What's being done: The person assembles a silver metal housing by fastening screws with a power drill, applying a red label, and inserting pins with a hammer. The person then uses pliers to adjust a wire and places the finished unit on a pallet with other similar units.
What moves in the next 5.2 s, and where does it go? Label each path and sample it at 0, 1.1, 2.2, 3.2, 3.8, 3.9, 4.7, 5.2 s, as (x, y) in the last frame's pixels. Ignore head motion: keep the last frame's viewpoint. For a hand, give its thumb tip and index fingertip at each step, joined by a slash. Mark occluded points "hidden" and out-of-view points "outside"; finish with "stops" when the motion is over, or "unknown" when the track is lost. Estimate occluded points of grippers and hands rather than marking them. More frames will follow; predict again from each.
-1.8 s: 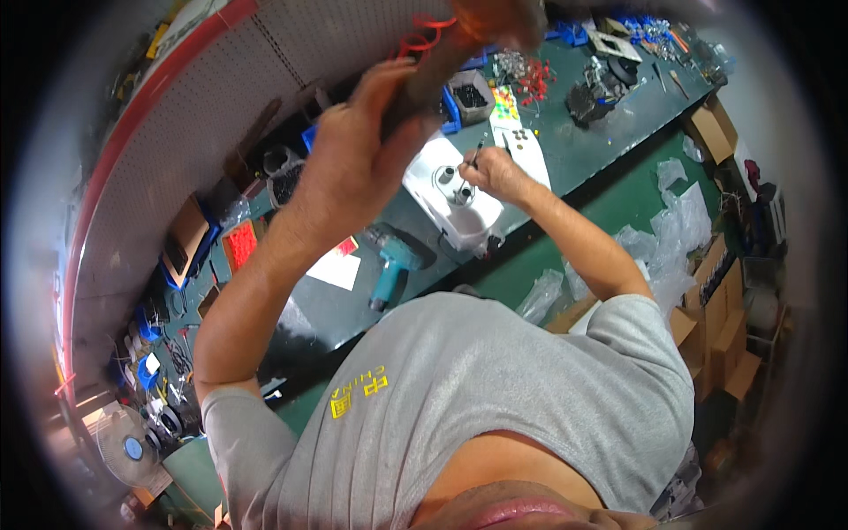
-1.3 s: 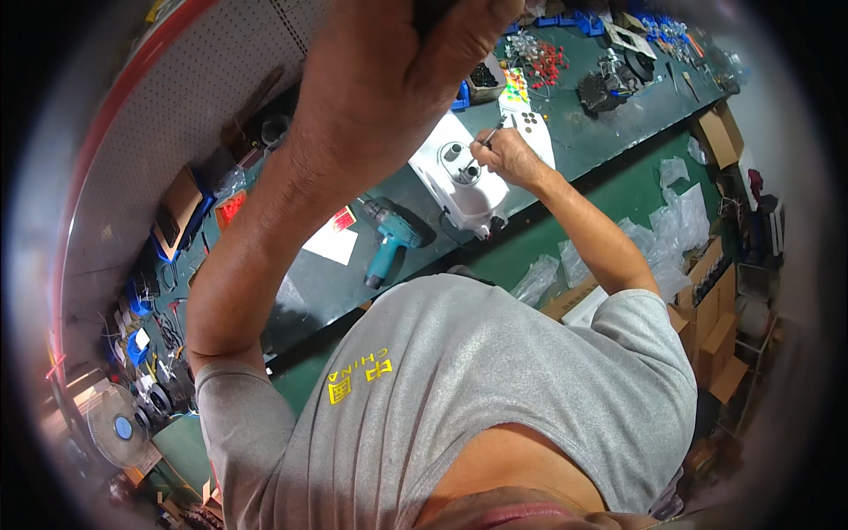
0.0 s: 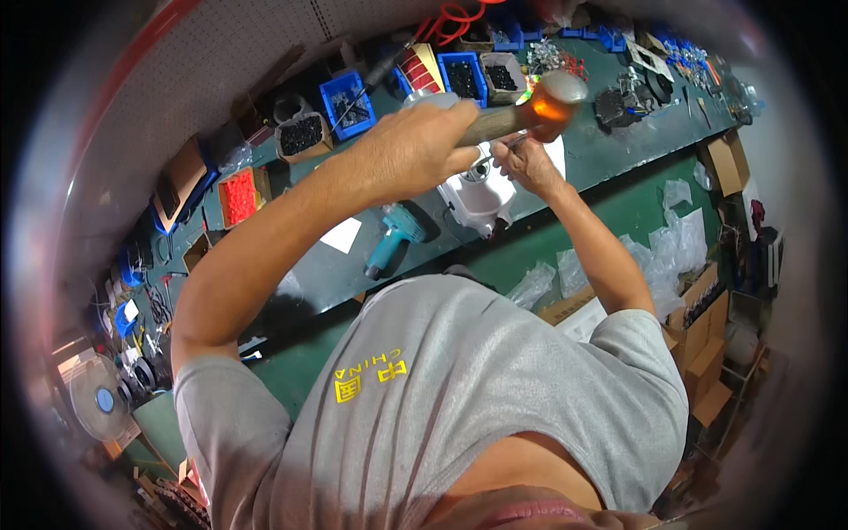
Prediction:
wooden-handled hammer: (496, 123) (378, 142) (382, 182) (417, 128) (408, 124) (401, 130) (401, 139) (458, 93)
slim steel wrench: (498, 151) (519, 159) (522, 152) (481, 137) (496, 139) (500, 140) (490, 136) (506, 136)
left hand: (472, 146)/(467, 124) (391, 165)/(387, 158) (394, 201)/(386, 205) (418, 161)/(402, 130) (423, 154)/(407, 129) (416, 159)/(405, 139) (416, 164)/(400, 141) (470, 140)/(448, 92)
right hand: (493, 142)/(496, 158) (509, 151)/(502, 160) (513, 144)/(504, 153) (467, 142)/(481, 149) (478, 135)/(488, 147) (484, 136)/(490, 152) (475, 131)/(490, 145) (484, 138)/(497, 151)

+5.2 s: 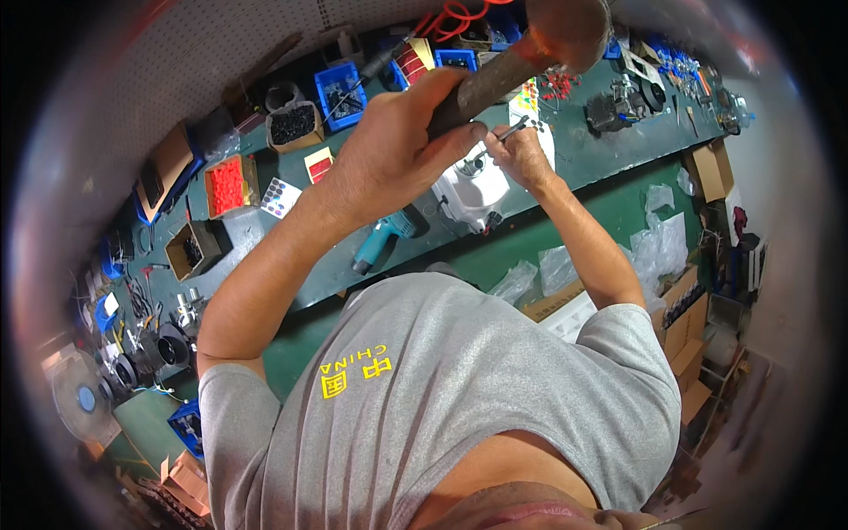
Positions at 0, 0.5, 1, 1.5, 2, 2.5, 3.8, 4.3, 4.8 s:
wooden-handled hammer: (480, 90) (460, 104) (456, 120) (481, 115) (511, 113) (526, 110) (342, 202) (335, 232) (335, 232)
slim steel wrench: (505, 135) (498, 135) (492, 135) (503, 136) (512, 140) (518, 143) (497, 147) (491, 155) (463, 153)
left hand: (489, 137)/(468, 88) (465, 139)/(446, 106) (450, 146)/(443, 118) (466, 150)/(455, 119) (487, 158)/(476, 128) (502, 147)/(496, 115) (351, 220)/(337, 214) (391, 182)/(372, 156) (480, 136)/(490, 153)
right hand: (484, 136)/(494, 149) (480, 133)/(489, 147) (475, 133)/(482, 148) (482, 139)/(488, 154) (489, 138)/(493, 155) (492, 137)/(491, 153) (482, 147)/(486, 151) (479, 163)/(480, 158) (462, 153)/(445, 139)

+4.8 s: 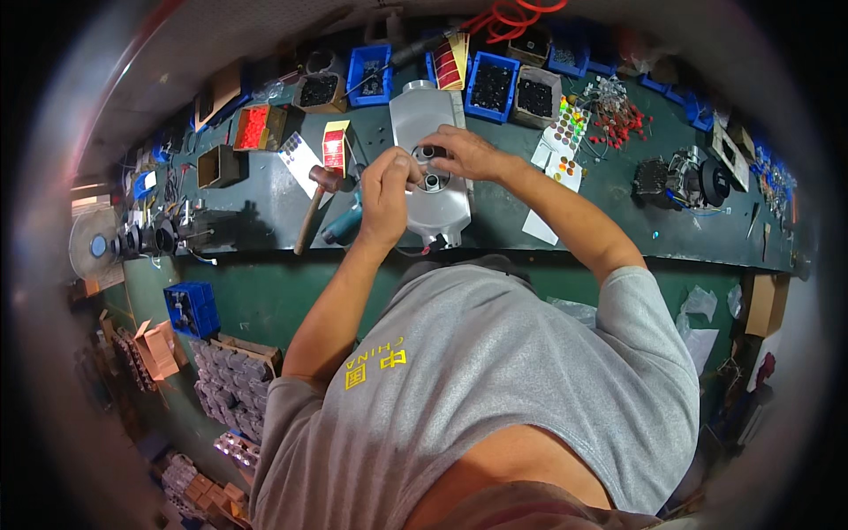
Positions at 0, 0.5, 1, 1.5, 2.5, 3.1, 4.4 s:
slim steel wrench: (415, 166) (412, 181) (402, 194) (418, 190) (413, 187) (413, 184) (469, 167)
left hand: (402, 155)/(420, 174) (402, 190)/(405, 181) (409, 189)/(411, 188) (421, 199)/(420, 192) (409, 194)/(411, 191) (413, 191)/(415, 188) (330, 231)/(319, 215)
right hand: (437, 164)/(425, 145) (426, 163)/(419, 149) (421, 168)/(423, 158) (421, 171)/(422, 161) (419, 171)/(420, 161) (421, 166)/(420, 157) (455, 159)/(450, 148)

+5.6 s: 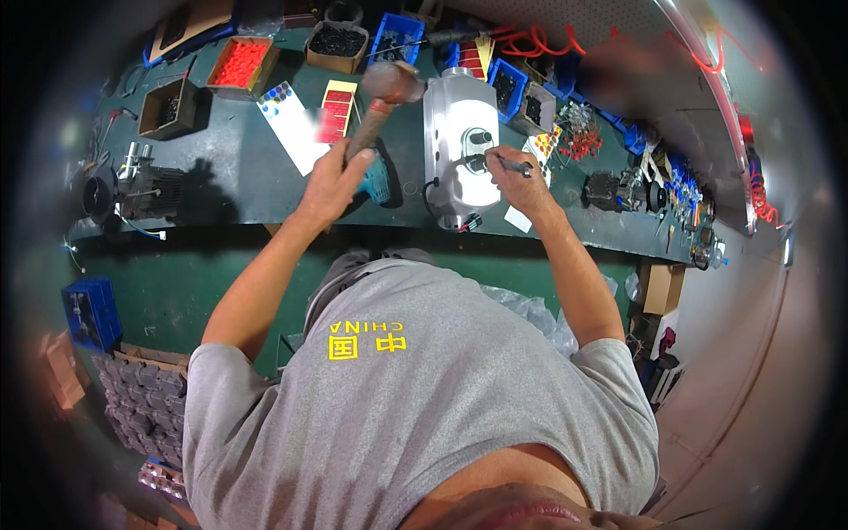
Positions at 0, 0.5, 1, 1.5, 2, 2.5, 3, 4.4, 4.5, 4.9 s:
wooden-handled hammer: (364, 135) (402, 144) (401, 144) (456, 133) (437, 118) (337, 159) (378, 149) (306, 166) (318, 170) (318, 170)
slim steel wrench: (509, 164) (508, 165) (505, 161) (500, 159) (505, 151) (518, 163) (507, 159) (520, 155) (517, 155) (519, 145)
left hand: (369, 154)/(361, 157) (404, 164)/(391, 170) (401, 165)/(392, 163) (460, 163)/(440, 148) (447, 149)/(421, 125) (340, 176)/(327, 184) (375, 170)/(356, 175) (309, 180)/(299, 165) (320, 175)/(315, 153) (461, 187)/(459, 168)
right hand: (491, 161)/(487, 158) (491, 162)/(488, 159) (488, 159)/(485, 159) (486, 158)/(486, 158) (490, 149)/(489, 151) (514, 156)/(504, 155) (489, 159)/(486, 157) (505, 148)/(499, 152) (501, 149)/(498, 151) (503, 140)/(500, 146)

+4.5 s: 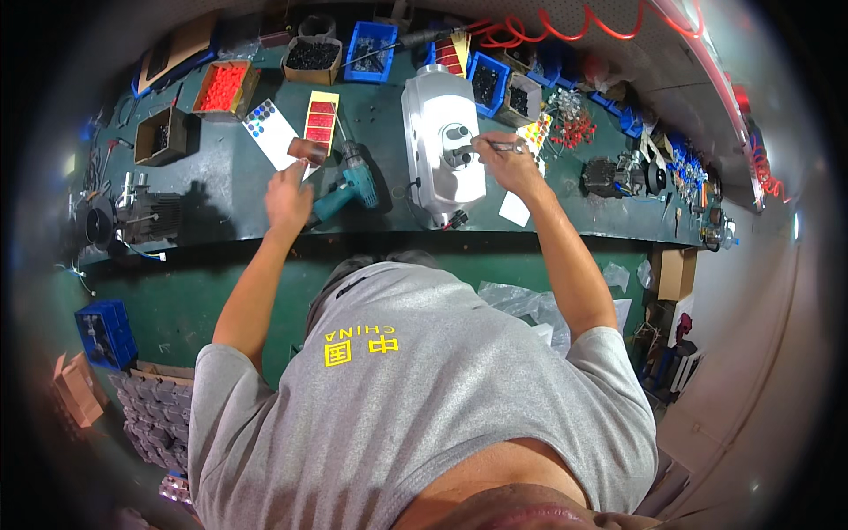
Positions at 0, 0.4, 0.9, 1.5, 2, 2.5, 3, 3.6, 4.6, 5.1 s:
slim steel wrench: (497, 147) (498, 137) (489, 165) (427, 178) (443, 176) (456, 203) (472, 210) (317, 163) (298, 161) (298, 161)
silver metal housing: (444, 146) (444, 146) (444, 146) (444, 146) (444, 146) (444, 146) (444, 146) (444, 146) (449, 145) (600, 90)
left hand: (307, 187)/(301, 166) (443, 186)/(441, 166) (464, 201)/(459, 165) (419, 173)/(432, 175) (428, 192)/(430, 190) (448, 193)/(456, 208) (456, 189)/(470, 204) (316, 181)/(315, 190) (420, 209)/(445, 207) (307, 104)/(274, 60)
right hand: (479, 143)/(478, 145) (481, 133)/(479, 141) (473, 162)/(467, 155) (442, 188)/(438, 167) (459, 173)/(465, 160) (458, 168)/(461, 163) (462, 166)/(462, 162) (477, 132)/(480, 126) (422, 68)/(422, 67) (627, 34)/(610, 26)

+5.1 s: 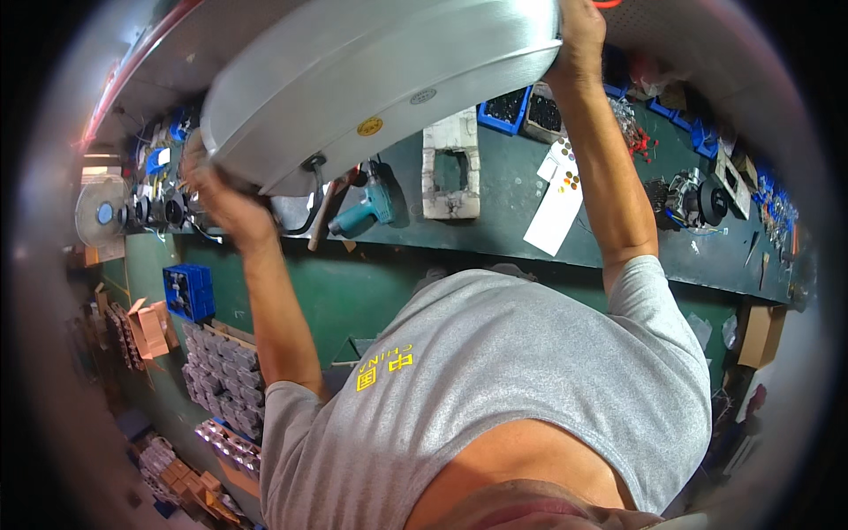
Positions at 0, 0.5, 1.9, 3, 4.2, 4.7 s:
silver metal housing: (378, 82) (388, 48) (454, 42) (467, 83) (474, 116) (466, 203)
left hand: (201, 172)/(207, 140) (187, 96)/(134, 93) unknown
right hand: outside outside (529, 65)/(499, 42) (487, 79)/(462, 59) (563, 126)/(542, 119) (528, 147)/(525, 154)

